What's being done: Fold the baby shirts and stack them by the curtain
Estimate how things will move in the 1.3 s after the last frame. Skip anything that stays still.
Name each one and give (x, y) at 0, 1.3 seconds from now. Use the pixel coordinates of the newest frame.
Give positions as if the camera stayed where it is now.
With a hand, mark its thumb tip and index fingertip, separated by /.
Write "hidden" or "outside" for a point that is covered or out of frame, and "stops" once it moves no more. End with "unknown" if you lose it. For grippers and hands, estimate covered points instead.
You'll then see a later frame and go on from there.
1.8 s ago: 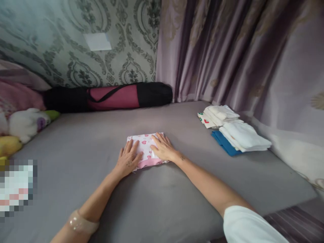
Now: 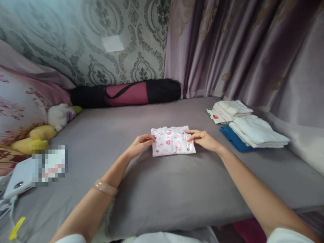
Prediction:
pink patterned baby shirt: (173, 141) (212, 123)
left hand: (154, 143)/(155, 141) (200, 116)/(197, 112)
right hand: (191, 142)/(189, 141) (232, 123)/(227, 115)

